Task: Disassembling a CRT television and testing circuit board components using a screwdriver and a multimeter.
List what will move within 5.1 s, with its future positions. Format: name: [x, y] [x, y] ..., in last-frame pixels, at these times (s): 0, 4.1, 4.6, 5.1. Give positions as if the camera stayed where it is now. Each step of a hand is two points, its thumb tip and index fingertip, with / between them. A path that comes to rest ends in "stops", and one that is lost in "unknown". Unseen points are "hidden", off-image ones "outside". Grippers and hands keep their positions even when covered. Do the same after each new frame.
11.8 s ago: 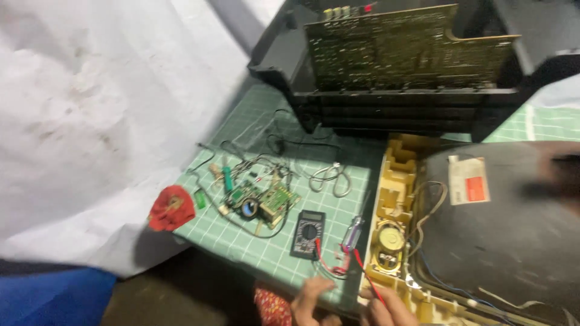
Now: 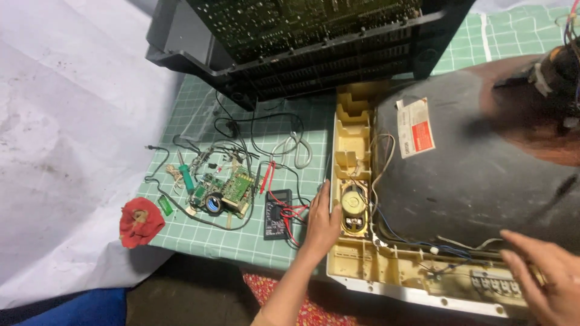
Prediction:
purple-handled screwdriver: hidden [325, 196] [325, 191] [298, 179]
left hand: [337, 204]/[327, 181] [259, 208]/[252, 203] [327, 204]/[323, 200] [300, 198]/[295, 184]

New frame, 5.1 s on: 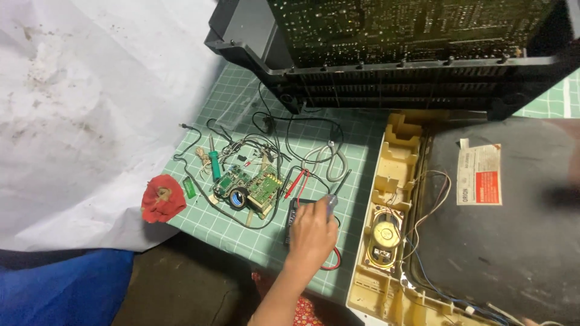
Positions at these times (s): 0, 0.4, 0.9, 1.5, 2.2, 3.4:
purple-handled screwdriver: [332, 199] [384, 272] [390, 248] [385, 245] [383, 248] [378, 248]
left hand: [330, 219]/[327, 203] [400, 274]/[389, 258] [398, 262]/[398, 230] [393, 258]/[390, 229] [392, 262]/[389, 232] [390, 262]/[384, 231]
right hand: [539, 322]/[532, 300] [398, 284]/[390, 241] [390, 264]/[390, 243] [389, 260]/[384, 240] [387, 263]/[382, 245] [382, 264]/[377, 244]

